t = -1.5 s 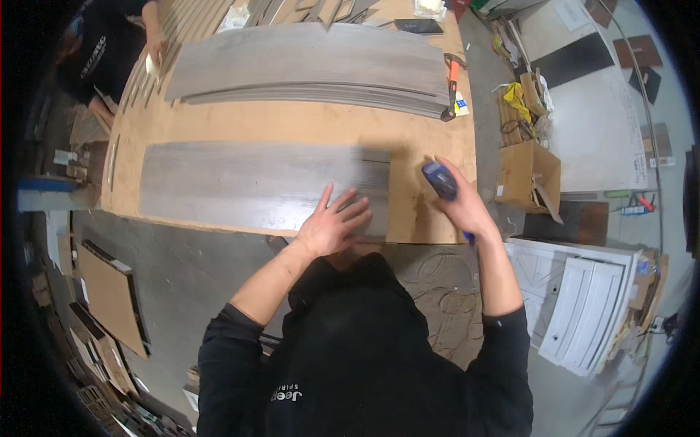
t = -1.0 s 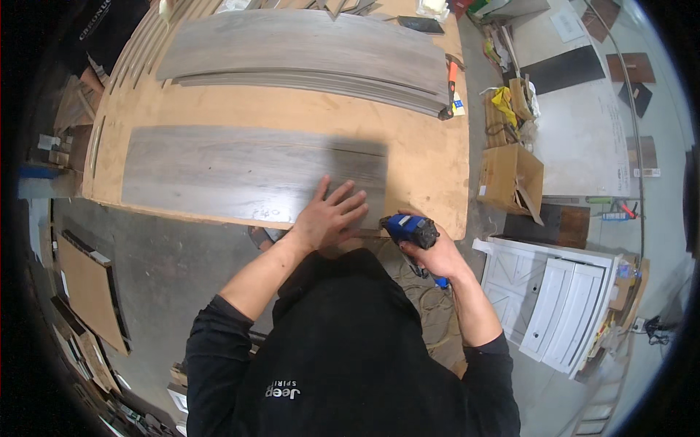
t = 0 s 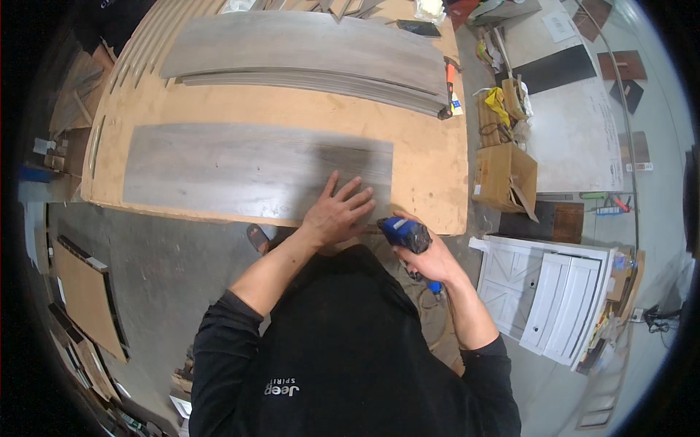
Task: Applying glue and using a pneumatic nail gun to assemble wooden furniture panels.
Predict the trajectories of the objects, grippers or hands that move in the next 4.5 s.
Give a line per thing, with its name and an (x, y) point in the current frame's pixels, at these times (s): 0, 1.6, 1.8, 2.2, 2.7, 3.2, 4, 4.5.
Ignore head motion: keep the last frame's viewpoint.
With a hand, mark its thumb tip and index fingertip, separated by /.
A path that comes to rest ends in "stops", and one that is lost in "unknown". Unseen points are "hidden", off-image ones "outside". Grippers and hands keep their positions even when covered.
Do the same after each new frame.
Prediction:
blue pneumatic nail gun: (407, 238) (138, 197) (136, 198) (134, 197) (130, 186) (144, 195) (186, 214) (160, 200)
left hand: (361, 225)/(371, 202) (144, 206)/(142, 191) (143, 205)/(143, 191) (142, 205)/(142, 192) (142, 205)/(141, 206) (139, 198)/(137, 194) (149, 189)/(149, 188) (158, 149)/(160, 141)
right hand: (400, 253)/(398, 217) (134, 217)/(138, 187) (132, 217)/(136, 187) (129, 215)/(135, 186) (123, 199)/(130, 176) (137, 214)/(144, 181) (177, 239)/(185, 196) (146, 220)/(168, 179)

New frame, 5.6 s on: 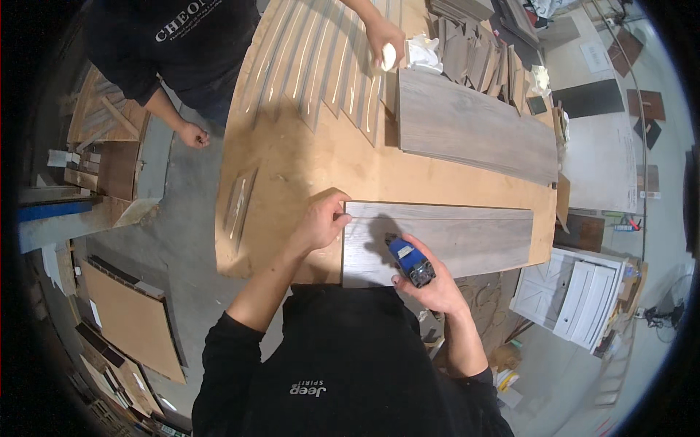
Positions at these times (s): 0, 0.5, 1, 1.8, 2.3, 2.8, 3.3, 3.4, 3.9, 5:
blue pneumatic nail gun: (410, 262) (381, 227) (380, 223) (384, 212) (458, 265) (540, 239) (543, 222) (543, 221) (545, 227) (550, 218)
grey wood-grain panel: (443, 241) (443, 241) (443, 241) (443, 241) (443, 241) (443, 241) (443, 241) (443, 241) (443, 241) (478, 240)
left hand: (350, 217)/(348, 200) (352, 234)/(343, 235) (354, 234)/(345, 235) (351, 234)/(341, 235) (370, 255)/(369, 236) (430, 283)/(446, 252) (423, 285)/(444, 254) (422, 286)/(444, 254) (422, 284)/(444, 253) (342, 221)/(319, 213)
right hand: (395, 279)/(402, 236) (372, 245)/(368, 209) (371, 240)/(368, 204) (374, 229)/(372, 193) (452, 283)/(454, 245) (535, 244)/(537, 226) (542, 226)/(538, 210) (543, 227)/(539, 210) (544, 230)/(540, 215) (516, 226)/(519, 217)

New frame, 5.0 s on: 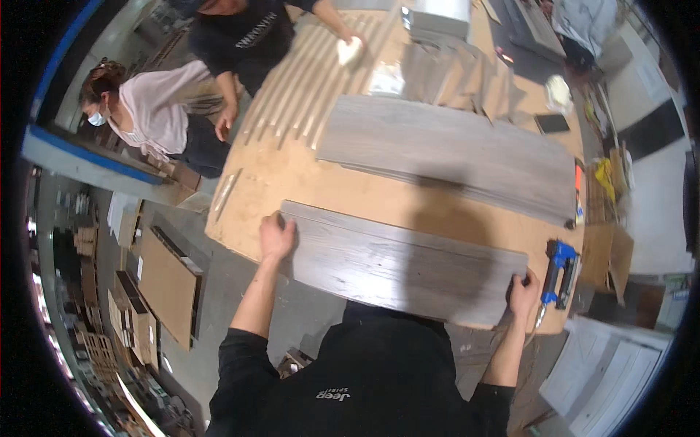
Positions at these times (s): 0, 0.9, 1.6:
grey wood-grain panel: (402, 265) (383, 243) (395, 258)
left hand: (291, 221)/(278, 212) (248, 204)/(252, 209) (226, 201)/(229, 197)
right hand: (514, 276)/(524, 266) (569, 278)/(566, 273) (586, 222)/(588, 221)

